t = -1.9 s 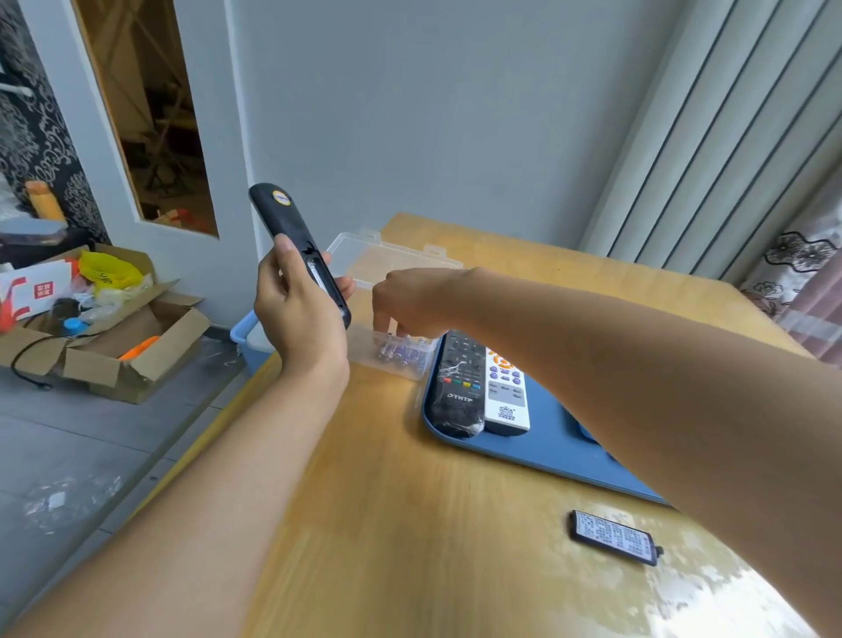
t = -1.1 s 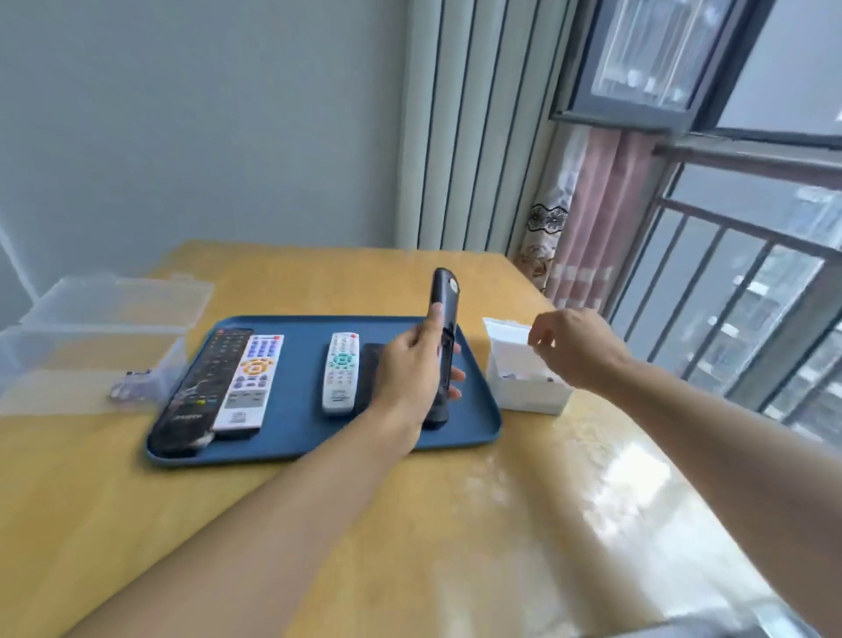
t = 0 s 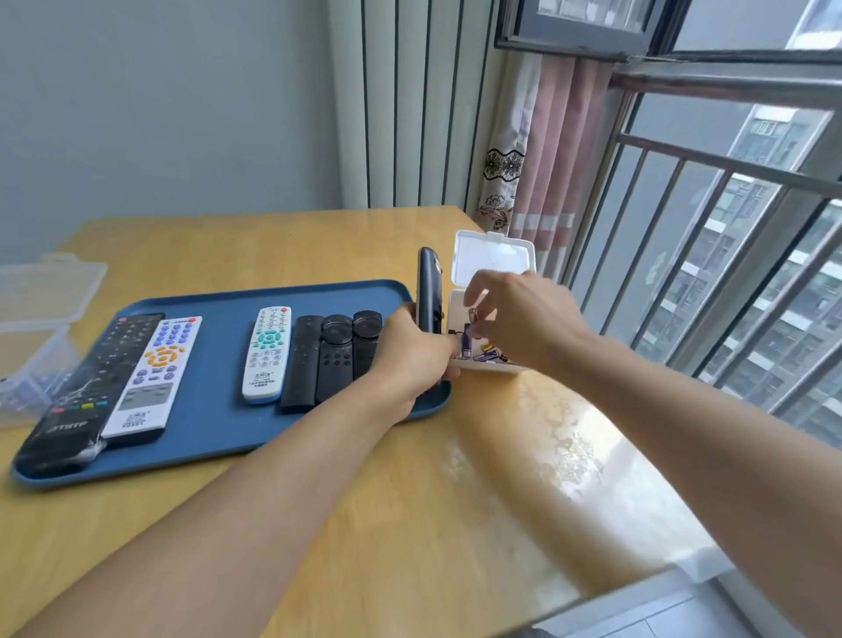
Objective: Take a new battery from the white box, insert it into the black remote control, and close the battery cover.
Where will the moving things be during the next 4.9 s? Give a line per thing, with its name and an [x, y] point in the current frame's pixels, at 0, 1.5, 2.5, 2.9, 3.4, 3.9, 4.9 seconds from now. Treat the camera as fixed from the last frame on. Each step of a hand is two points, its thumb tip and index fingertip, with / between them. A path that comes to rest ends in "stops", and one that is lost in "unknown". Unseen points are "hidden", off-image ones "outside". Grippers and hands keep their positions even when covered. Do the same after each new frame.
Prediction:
black remote with gray button face: [429, 305] [257, 304] [251, 312] [269, 327] [267, 328] [236, 317] [228, 311]
white box with hinged lid: [487, 332] [446, 342] stops
red battery: hidden [384, 280] [257, 333] [253, 348] [262, 358] [244, 339] [249, 339]
red battery: hidden hidden [303, 327] [321, 322] [328, 321] [340, 300] [264, 324]
left hand: [452, 340]/[443, 319] [234, 263]/[284, 291] [238, 295]/[275, 298] [253, 311]/[290, 298] [262, 317]/[309, 317] [231, 305]/[268, 317] [240, 310]/[256, 305]
right hand: [473, 323]/[470, 305] [377, 273]/[372, 268] [253, 341]/[250, 329] [257, 342]/[262, 319] [261, 335]/[269, 324] [317, 316]/[303, 296] [274, 333]/[267, 326]

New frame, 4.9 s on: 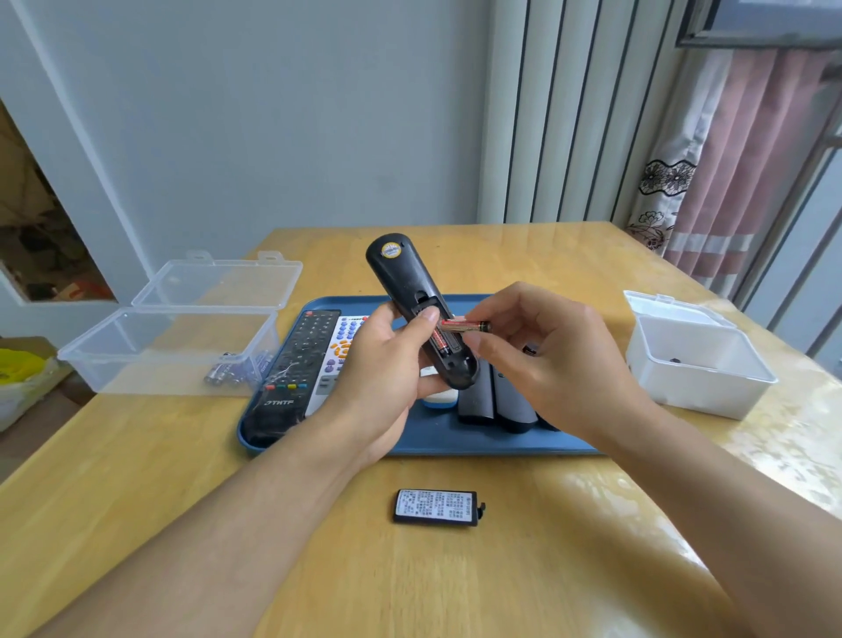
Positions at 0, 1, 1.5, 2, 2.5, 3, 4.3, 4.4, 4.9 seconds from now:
black remote with gray button face: [422, 310] [442, 301] [405, 304] [421, 305] [420, 300] [423, 311] [393, 296] [402, 297] [441, 316]
black battery cover with white label: [437, 506] [437, 506] [437, 506] [437, 506] [437, 506] [437, 506] [436, 411] [456, 362] [479, 315]
red battery: [438, 341] [423, 324] [415, 316] [429, 321] [429, 319] [430, 327] [400, 321] [402, 323] [436, 338]
red battery: [464, 325] [466, 329] [492, 316] [479, 319] [461, 329] [449, 334] [409, 319] [411, 321] [447, 342]
left hand: [435, 310]/[447, 306] [452, 321]/[451, 298] [429, 328]/[421, 304] [441, 332]/[449, 307] [438, 327]/[444, 299] [454, 328]/[445, 308] [398, 290]/[410, 292] [404, 288]/[422, 287] [429, 307]/[461, 303]
right hand: [472, 336]/[469, 328] [476, 349]/[475, 305] [475, 338]/[487, 322] [472, 326]/[469, 313] [469, 342]/[468, 322] [460, 354]/[455, 337] [441, 435]/[465, 417] [444, 384]/[464, 373] [468, 331]/[479, 286]

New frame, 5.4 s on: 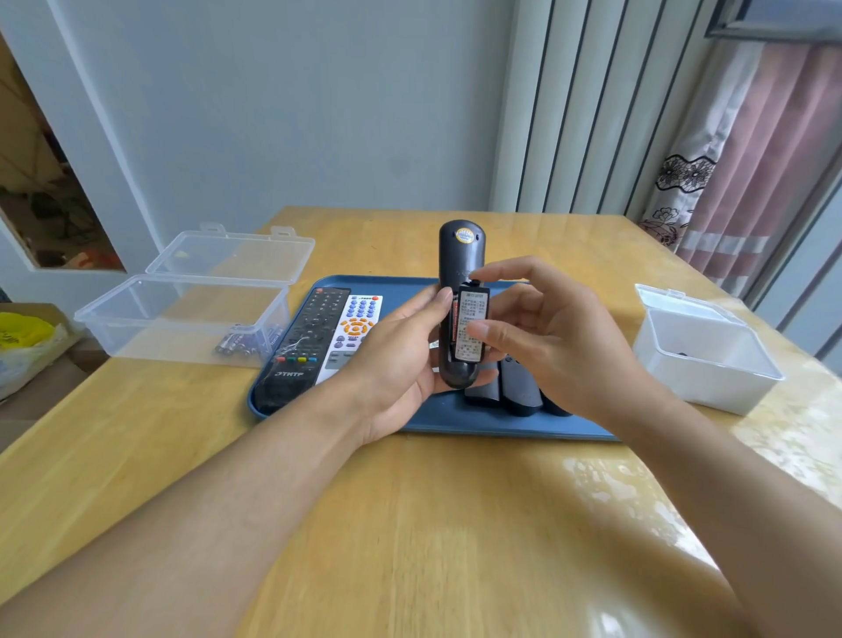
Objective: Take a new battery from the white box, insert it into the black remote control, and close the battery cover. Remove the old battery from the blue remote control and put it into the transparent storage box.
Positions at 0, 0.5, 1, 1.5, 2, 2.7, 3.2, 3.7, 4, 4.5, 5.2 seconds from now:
black remote with gray button face: [459, 303] [468, 299] [407, 308] [388, 278] [337, 327] [365, 309] stops
blue remote with white button face: [453, 352] [453, 352] [453, 352] [453, 352] [453, 352] [413, 316] [393, 333] [406, 320] [436, 294] [406, 232] [448, 264]
blue battery cover with round sticker: hidden hidden hidden hidden hidden hidden hidden hidden hidden [419, 308] [443, 330]
left hand: [450, 294]/[483, 289] [447, 291]/[484, 288] [442, 290]/[433, 289] [378, 272]/[386, 279] [347, 315]/[361, 285] [382, 313]/[389, 290] [400, 327]/[394, 303] [395, 327]/[394, 303] [393, 303]/[388, 279] [415, 253]/[440, 266] [435, 269]/[457, 272]
right hand: [472, 327]/[473, 283] [470, 328]/[499, 302] [462, 329]/[481, 317] [441, 326]/[437, 285] [394, 386]/[392, 359] [405, 359]/[431, 344] [383, 395]/[449, 370] [428, 362]/[458, 346] [462, 316]/[470, 327] [438, 309]/[474, 348] [430, 328]/[456, 306]

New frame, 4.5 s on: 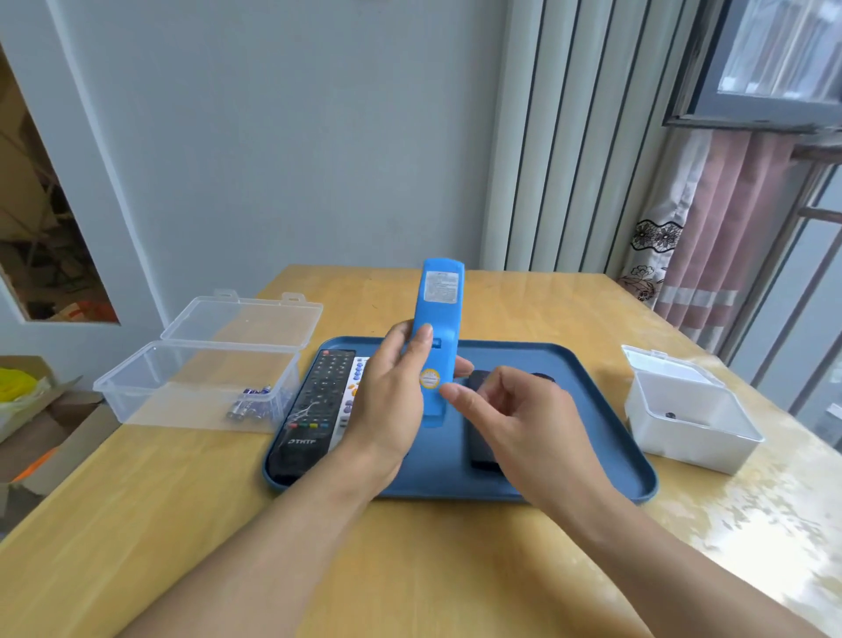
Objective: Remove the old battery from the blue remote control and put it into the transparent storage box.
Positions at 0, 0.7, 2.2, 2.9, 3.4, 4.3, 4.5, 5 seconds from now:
blue remote with white button face: [435, 335] [467, 360] [459, 360] [474, 367] [456, 363] [462, 379] [460, 383] [436, 371]
blue battery cover with round sticker: [430, 379] [451, 399] [460, 537] stops
blue and orange battery: hidden hidden [457, 394] [479, 387] [516, 377] hidden hidden [521, 391]
blue and orange battery: hidden hidden [449, 394] [468, 413] [449, 390] [455, 399] [452, 393] [511, 389]
left hand: [425, 328]/[447, 338] [443, 342]/[461, 341] [431, 339]/[474, 348] [465, 353]/[485, 340] [442, 331]/[471, 346] [456, 348]/[477, 369] [455, 350]/[484, 370] [429, 339]/[452, 358]
right hand: [450, 382]/[482, 417] [441, 398]/[464, 378] [461, 412]/[450, 377] [460, 397]/[490, 387] [491, 381]/[475, 383] [470, 426]/[453, 420] [468, 425]/[440, 408] [512, 333]/[497, 377]

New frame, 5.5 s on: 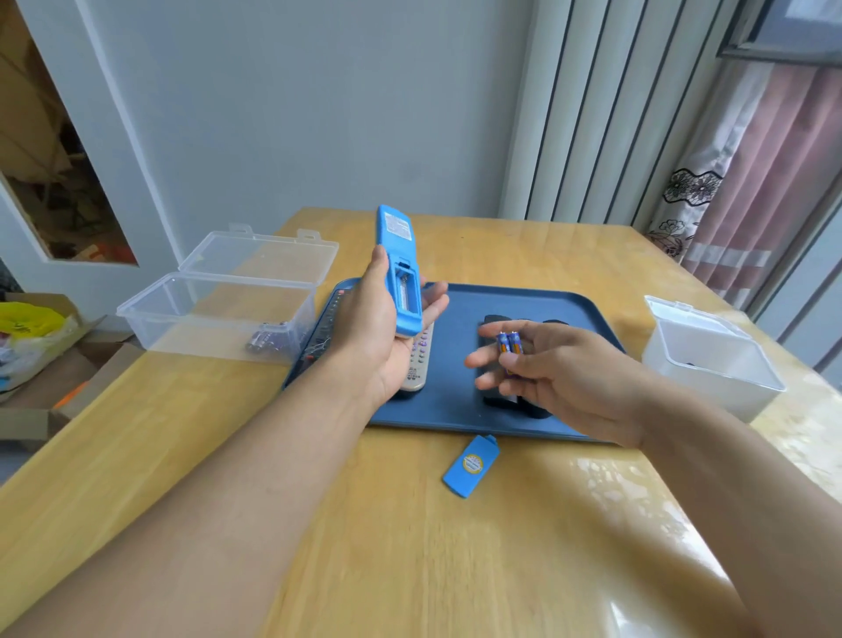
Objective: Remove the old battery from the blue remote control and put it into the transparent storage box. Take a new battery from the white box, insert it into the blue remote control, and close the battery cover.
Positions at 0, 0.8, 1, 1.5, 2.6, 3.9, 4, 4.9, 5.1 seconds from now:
white box with hinged lid: [713, 367] [713, 367] [713, 367] [713, 367] [713, 367] [735, 371] [734, 371] [726, 382] [724, 388]
blue remote with white button face: [400, 270] [114, 232] [111, 236] [112, 238] [625, 319] [651, 345] [649, 346] [629, 349] [630, 349]
blue and orange battery: [514, 343] [245, 303] [246, 313] hidden hidden hidden hidden hidden hidden
blue and orange battery: [503, 343] [240, 311] [242, 318] hidden hidden hidden hidden hidden hidden
left hand: [383, 252]/[413, 262] [84, 223]/[105, 214] [79, 227]/[94, 216] [86, 229]/[91, 220] [633, 310]/[664, 287] [698, 408]/[696, 331] [699, 404]/[694, 329] [684, 369]/[651, 326] [678, 372]/[646, 327]
right hand: [503, 360]/[480, 340] [256, 307]/[235, 313] [268, 304]/[252, 323] [259, 293]/[234, 323] [715, 317]/[706, 312] [763, 386]/[718, 384] [768, 384]/[726, 379] [756, 364]/[720, 380] [771, 373]/[737, 388]

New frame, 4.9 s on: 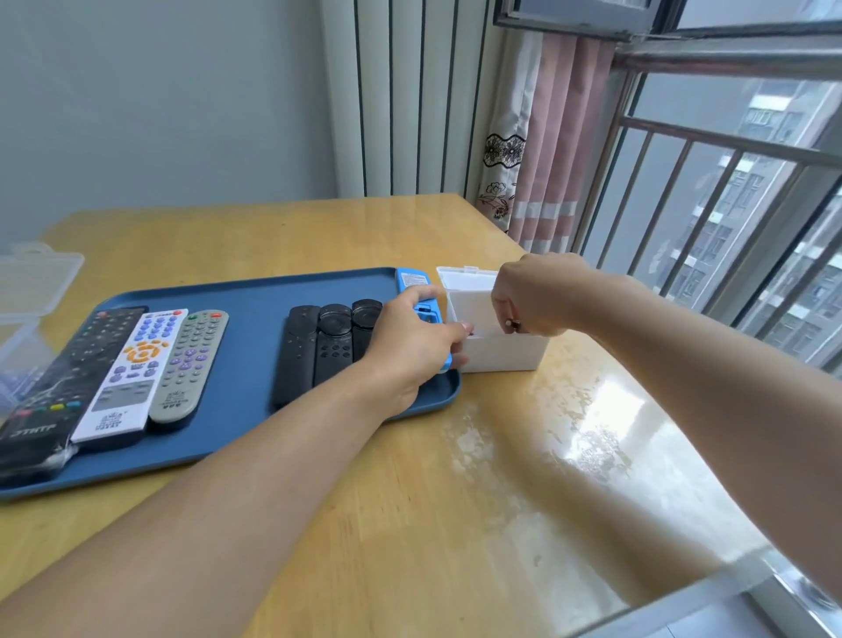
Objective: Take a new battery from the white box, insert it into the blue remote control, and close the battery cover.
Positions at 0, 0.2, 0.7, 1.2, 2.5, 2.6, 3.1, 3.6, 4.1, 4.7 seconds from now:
white box with hinged lid: [497, 332] [503, 335] [509, 340] [488, 326] [447, 327] stops
blue remote with white button face: [425, 316] [426, 316] [427, 307] [425, 311] [261, 316] [261, 316] [253, 318] [228, 299] [206, 289] [220, 302]
black and gold battery: hidden hidden hidden [489, 318] [248, 345] [250, 350] [253, 352] [245, 339] [244, 330] [243, 319]
black and gold battery: [512, 325] [520, 326] [520, 339] [495, 322] [325, 313] [328, 310] [342, 299] [301, 285] [281, 297] [278, 326]
left hand: [469, 326]/[443, 289] [465, 329]/[439, 291] [459, 333]/[447, 277] [452, 332]/[434, 284] [242, 298]/[277, 288] [243, 299]/[279, 285] [246, 316]/[282, 310] [226, 309]/[252, 288] [224, 300]/[232, 283] [261, 316]/[253, 301]
right hand: [530, 307]/[506, 328] [541, 313]/[519, 332] [549, 322]/[530, 338] [504, 306]/[508, 317] [253, 340]/[265, 326] [255, 348]/[262, 328] [277, 300]/[293, 279] [300, 290]/[288, 267] [288, 315]/[282, 290] [269, 341]/[269, 318]

